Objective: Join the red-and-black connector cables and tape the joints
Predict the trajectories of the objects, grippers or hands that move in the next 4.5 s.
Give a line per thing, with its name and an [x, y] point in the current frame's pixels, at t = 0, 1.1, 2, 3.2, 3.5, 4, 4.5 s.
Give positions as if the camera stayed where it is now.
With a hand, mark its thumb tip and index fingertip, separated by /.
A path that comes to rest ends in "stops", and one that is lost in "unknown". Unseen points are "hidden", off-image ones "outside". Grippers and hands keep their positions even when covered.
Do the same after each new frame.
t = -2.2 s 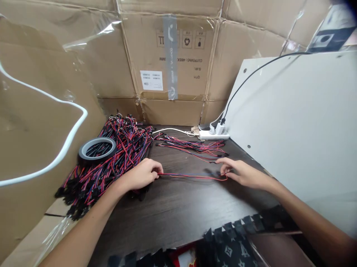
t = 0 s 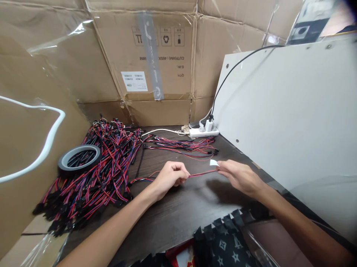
red-and-black connector cable: [198, 174] [205, 175] [198, 177] [192, 182] [192, 182] [189, 176] [188, 176]
small piece of black tape: [214, 162] [201, 156] [212, 161] [194, 178] [192, 180] [190, 173] [188, 175]
left hand: [191, 176]/[186, 178] [206, 175]/[207, 182] [191, 178]/[190, 183] [188, 182]/[190, 187] [189, 182]/[191, 189] [186, 177]/[187, 182] [187, 177]/[188, 181]
right hand: [221, 172]/[214, 166] [210, 175]/[205, 159] [212, 172]/[215, 161] [197, 179]/[199, 178] [197, 181]/[198, 181] [195, 176]/[193, 172] [192, 174]/[190, 178]

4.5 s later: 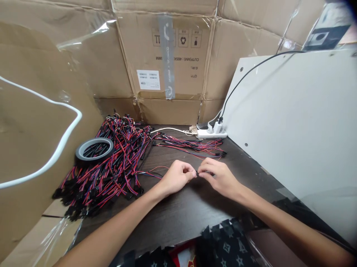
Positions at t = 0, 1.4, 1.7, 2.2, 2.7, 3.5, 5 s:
left hand: [197, 175]/[197, 179] [193, 179]/[188, 179] [196, 177]/[194, 180] [194, 175]/[198, 183] [192, 171]/[196, 173] [195, 173]/[194, 176] [194, 173]/[195, 178]
right hand: [201, 173]/[199, 176] [201, 181]/[194, 180] [198, 179]/[195, 180] [196, 172]/[201, 178] [197, 168]/[200, 167] [199, 173]/[196, 176] [203, 175]/[203, 177]

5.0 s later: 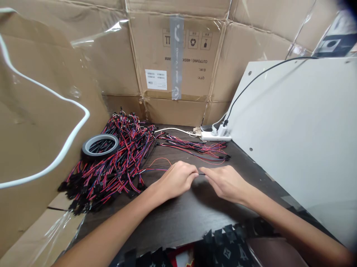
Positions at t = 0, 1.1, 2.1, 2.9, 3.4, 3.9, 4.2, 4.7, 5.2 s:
red-and-black connector cable: [200, 174] [196, 165] [188, 173] [184, 179] [165, 169] [154, 162] [155, 163] [155, 164] [154, 166]
small piece of black tape: hidden hidden hidden hidden [153, 147] [147, 151] [146, 150] [150, 151] [144, 151]
left hand: [197, 175]/[198, 179] [179, 169]/[179, 174] [167, 177]/[167, 184] [165, 179]/[163, 185] [159, 171]/[160, 178] [150, 163]/[150, 172] [151, 165]/[155, 166] [149, 166]/[150, 170] [152, 167]/[154, 171]
right hand: [207, 177]/[207, 179] [230, 163]/[225, 168] [215, 172]/[216, 173] unknown

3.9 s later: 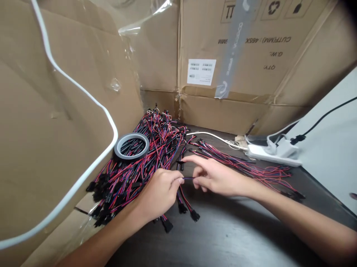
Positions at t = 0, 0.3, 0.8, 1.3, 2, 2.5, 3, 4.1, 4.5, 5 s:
red-and-black connector cable: [188, 178] [190, 181] [189, 182] [188, 186] [187, 182] [186, 182] [186, 183] [187, 184] [187, 182] [187, 180]
small piece of black tape: [180, 162] [180, 160] [184, 162] [178, 161] [183, 161] [189, 180] [188, 181] [187, 181] [186, 180] [188, 177]
left hand: [183, 178]/[181, 190] [184, 182]/[188, 183] [182, 183]/[181, 188] [185, 186]/[187, 191] [181, 183]/[183, 187] [181, 185]/[183, 189] [183, 185]/[184, 191] [185, 186]/[182, 189] [185, 183]/[183, 187] [183, 179]/[183, 179]
right hand: [196, 181]/[180, 163] [199, 181]/[182, 160] [199, 181]/[185, 163] [192, 186]/[178, 162] [194, 185]/[185, 164] [192, 179]/[192, 182] [189, 183]/[190, 183] [192, 185]/[189, 179] [193, 183]/[193, 185] [193, 181]/[194, 186]

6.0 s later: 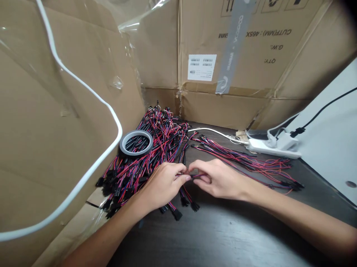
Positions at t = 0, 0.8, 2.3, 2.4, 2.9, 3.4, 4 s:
red-and-black connector cable: [191, 177] [187, 186] [194, 180] [194, 180] [194, 177] [193, 183] [191, 189]
small piece of black tape: [190, 176] hidden hidden hidden hidden [193, 183] hidden
left hand: [189, 176]/[188, 181] [188, 185]/[188, 189] [192, 181]/[194, 183] [192, 181]/[194, 183] [192, 179]/[197, 182] [193, 184]/[188, 193] [194, 182]/[185, 196]
right hand: [198, 180]/[191, 176] [194, 188]/[192, 188] [198, 181]/[195, 179] [198, 181]/[195, 179] [195, 177]/[193, 176] [196, 182]/[195, 181] [197, 196]/[200, 200]

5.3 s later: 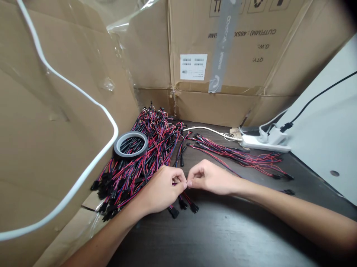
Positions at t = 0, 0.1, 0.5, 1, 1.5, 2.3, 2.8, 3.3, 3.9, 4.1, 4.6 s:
red-and-black connector cable: [187, 185] [188, 186] [189, 186] [194, 179] [199, 163] [195, 154] [197, 155] [195, 157] [199, 176] [198, 181] [189, 178]
left hand: [185, 184]/[185, 191] [184, 184]/[186, 191] [185, 186]/[185, 192] [184, 179]/[185, 185] [175, 165]/[177, 169] [167, 158]/[164, 167] [171, 163]/[169, 169] [169, 164]/[167, 170] [174, 172]/[171, 170] [174, 175]/[172, 169] [177, 176]/[176, 174]
right hand: [191, 185]/[191, 191] [191, 187]/[191, 194] [193, 189]/[198, 196] [208, 183]/[210, 190] [228, 162]/[238, 170] [225, 149]/[228, 156] [224, 149]/[224, 155] [221, 151]/[220, 156] [232, 182]/[232, 178] [232, 194]/[231, 186] [199, 184]/[196, 174]

